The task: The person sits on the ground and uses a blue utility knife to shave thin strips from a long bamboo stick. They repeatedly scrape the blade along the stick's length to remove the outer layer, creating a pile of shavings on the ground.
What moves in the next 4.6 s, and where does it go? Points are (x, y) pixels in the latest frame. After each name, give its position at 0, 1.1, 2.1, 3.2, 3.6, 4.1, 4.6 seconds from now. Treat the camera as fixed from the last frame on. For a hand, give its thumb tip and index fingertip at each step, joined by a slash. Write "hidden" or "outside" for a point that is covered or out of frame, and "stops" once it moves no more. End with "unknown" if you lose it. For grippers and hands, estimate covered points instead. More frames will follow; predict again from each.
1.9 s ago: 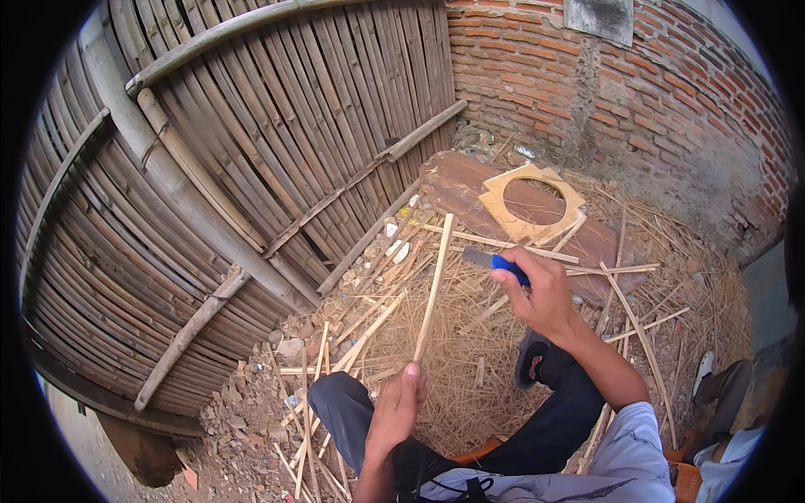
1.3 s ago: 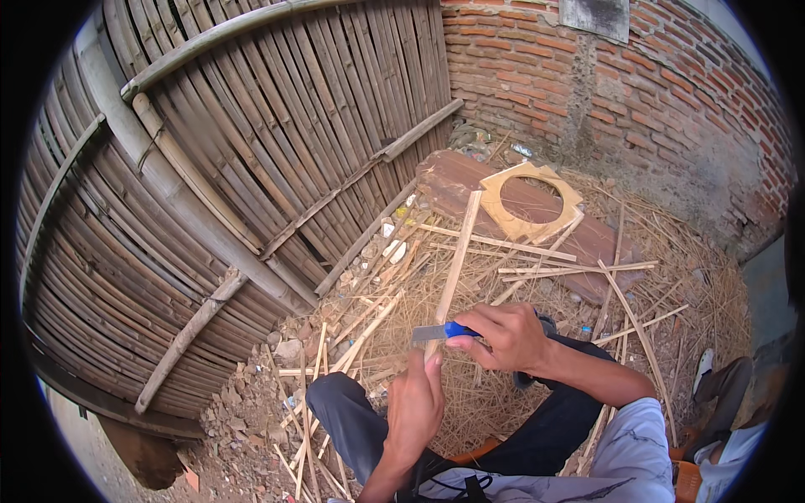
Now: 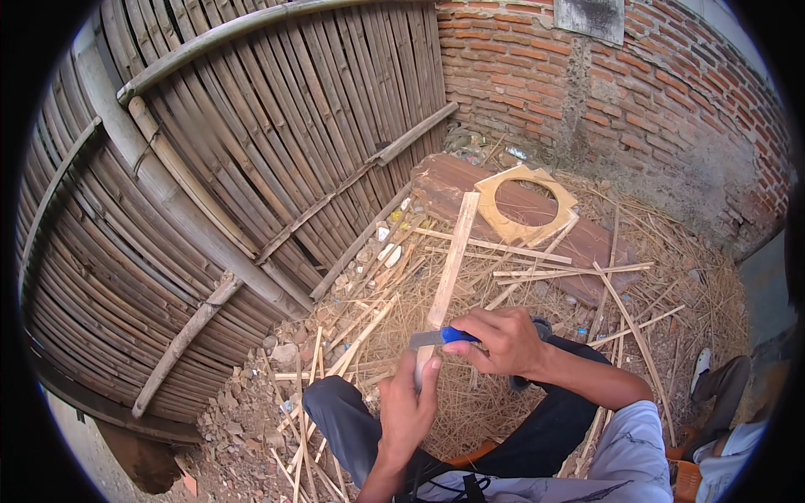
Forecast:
blue utility knife: (449, 334) (446, 337) (506, 255) (540, 229) (448, 336) (538, 215) (447, 337)
long bamboo stick: (443, 299) (429, 311) (425, 335) (431, 335) (443, 304) (455, 340) (442, 313)
left hand: (436, 360)/(424, 361) (411, 367)/(419, 390) (412, 385)/(407, 392) (419, 387)/(413, 397) (432, 364)/(425, 372) (433, 397)/(425, 404) (427, 365)/(430, 377)
right hand: (447, 350)/(455, 329) (443, 351)/(451, 331) (498, 264)/(507, 253) (532, 237)/(536, 232) (446, 352)/(455, 330) (529, 221)/(536, 220) (445, 353)/(454, 332)

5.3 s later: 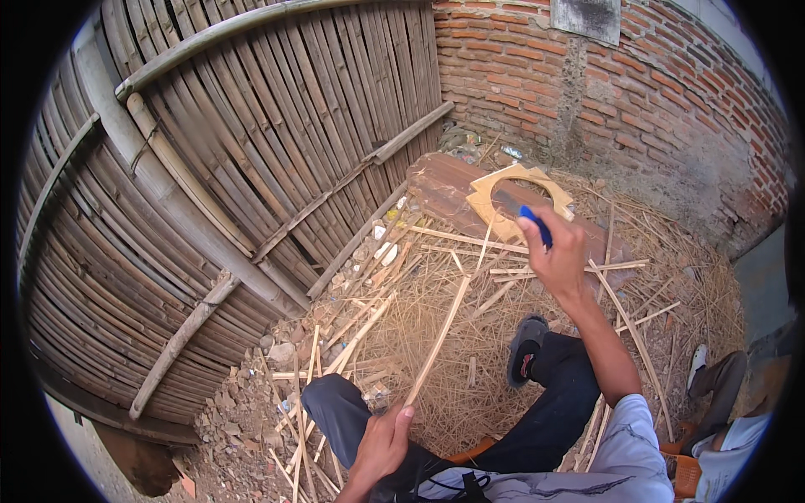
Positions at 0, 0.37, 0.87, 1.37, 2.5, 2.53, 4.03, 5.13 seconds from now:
blue utility knife: (526, 214) (449, 324) (443, 332) (545, 209) (451, 321) (454, 314) (561, 196) (561, 192)
long bamboo stick: (433, 357) (420, 338) (436, 313) (435, 354) (436, 319) (436, 324) (432, 362) (440, 362)
left hand: (407, 405)/(407, 420) (403, 373)/(423, 400) (421, 365)/(428, 378) (409, 405)/(413, 414) (416, 372)/(425, 390) (416, 375)/(424, 393) (404, 411)/(408, 429) (410, 413)/(413, 434)
right hand: (519, 221)/(526, 215) (450, 334)/(459, 314) (444, 347)/(454, 328) (528, 222)/(535, 219) (452, 331)/(460, 312) (454, 326)/(463, 307) (540, 210)/(546, 209) (542, 210)/(547, 209)

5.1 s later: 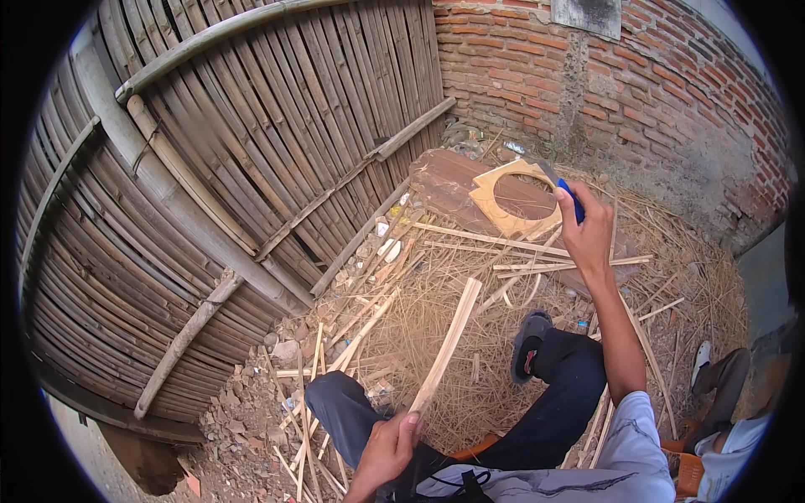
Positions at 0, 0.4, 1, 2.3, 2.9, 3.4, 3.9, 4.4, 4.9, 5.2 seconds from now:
blue utility knife: (563, 187) (458, 321) (508, 245) (514, 257) (468, 308) (455, 333) (451, 336) (456, 329) (483, 276) (487, 286)
long bamboo stick: (443, 358) (439, 329) (445, 341) (445, 328) (449, 304) (447, 307) (446, 306) (436, 307) (440, 308) (432, 323)
left hand: (413, 409)/(416, 430) (420, 384)/(422, 391) (417, 401)/(413, 404) (419, 383)/(431, 377) (428, 370)/(430, 359) (429, 368)/(423, 355) (424, 373)/(419, 358) (420, 370)/(414, 357) (425, 374)/(418, 364) (413, 385)/(425, 380)
right hand: (544, 205)/(550, 204) (458, 333)/(468, 317) (504, 253)/(515, 242) (504, 267)/(513, 258) (470, 307)/(482, 293) (453, 344)/(463, 326) (459, 332)/(471, 314) (454, 341)/(463, 320) (485, 292)/(495, 279) (484, 295)/(494, 281)

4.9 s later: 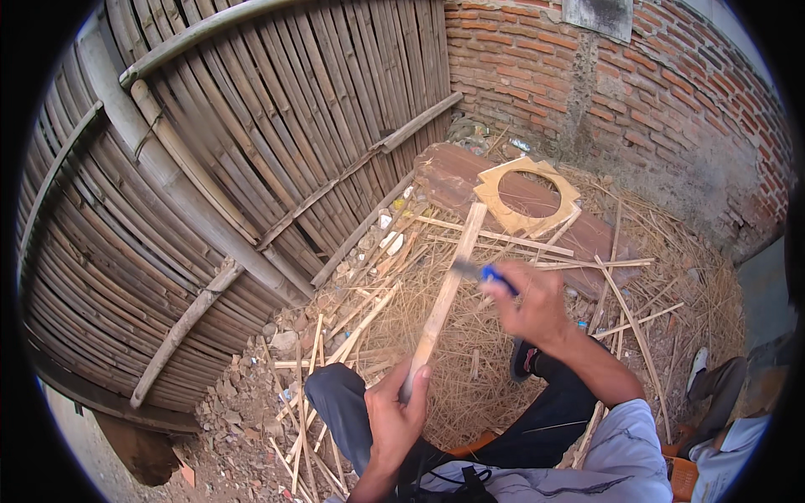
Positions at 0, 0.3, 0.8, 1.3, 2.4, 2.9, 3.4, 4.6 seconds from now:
blue utility knife: (488, 273) (491, 283) (500, 257) (452, 333) (509, 235) (497, 286) (506, 281) (506, 223)
long bamboo stick: (443, 304) (433, 320) (450, 318) (443, 317) (453, 334) (368, 343) (370, 361) (445, 353)
left hand: (426, 371)/(419, 361) (413, 382)/(425, 376) (429, 381)/(435, 372) (421, 376)/(435, 372) (423, 391)/(437, 405) (359, 366)/(383, 377) (361, 370)/(384, 377) (457, 322)/(464, 321)
right hand: (489, 289)/(499, 276) (488, 292)/(498, 278) (496, 264)/(505, 252) (451, 343)/(461, 324) (495, 254)/(503, 243) (498, 301)/(500, 284) (504, 295)/(507, 283) (483, 237)/(479, 223)

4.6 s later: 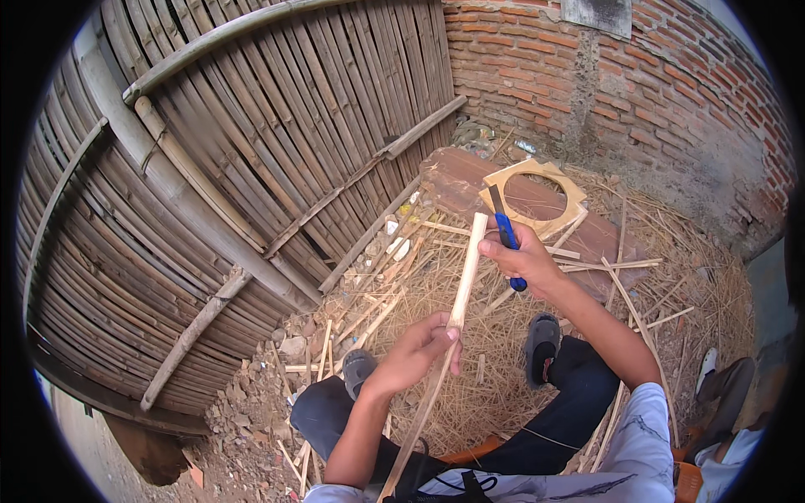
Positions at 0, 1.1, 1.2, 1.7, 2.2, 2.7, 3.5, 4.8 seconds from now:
blue utility knife: (504, 229) (521, 244) (521, 244) (517, 251) (521, 278) (508, 299) (474, 309) (479, 311)
long bamboo stick: (444, 358) (454, 347) (453, 346) (437, 346) (405, 342) (394, 340) (415, 350) (447, 361)
left hand: (455, 328)/(464, 326) (451, 332)/(475, 356) (449, 331)/(472, 357) (433, 323)/(447, 349) (403, 306)/(422, 325) (391, 299)/(409, 318) (418, 306)/(430, 323) (457, 325)/(466, 333)
right hand: (480, 244)/(478, 229) (499, 253)/(496, 263) (497, 253)/(495, 262) (495, 262)/(494, 269) (495, 293)/(495, 301) (481, 313)/(484, 322) (477, 311)/(466, 279) (471, 338)/(470, 341)

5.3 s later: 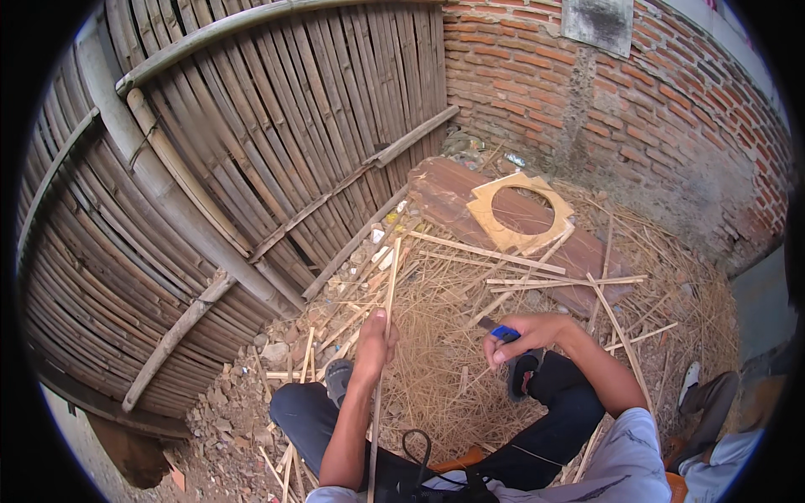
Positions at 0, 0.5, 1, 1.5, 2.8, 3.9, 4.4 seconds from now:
blue utility knife: (501, 332) (497, 287) (501, 280) (452, 334) (433, 335) (433, 336) (441, 318)
long bamboo stick: (380, 365) (427, 371) (441, 357) (434, 351) (416, 354) stops
left hand: (384, 310)/(396, 323) (443, 344)/(453, 336) (446, 355)/(449, 373) (435, 354)/(438, 358) (422, 358)/(416, 356) (418, 358)/(423, 370) (422, 364)/(418, 366)
right hand: (493, 359)/(487, 361) (478, 296)/(472, 284) (485, 286)/(482, 279) (451, 347)/(456, 331) (432, 347)/(436, 333) (431, 347)/(436, 332) (446, 315)/(453, 302)

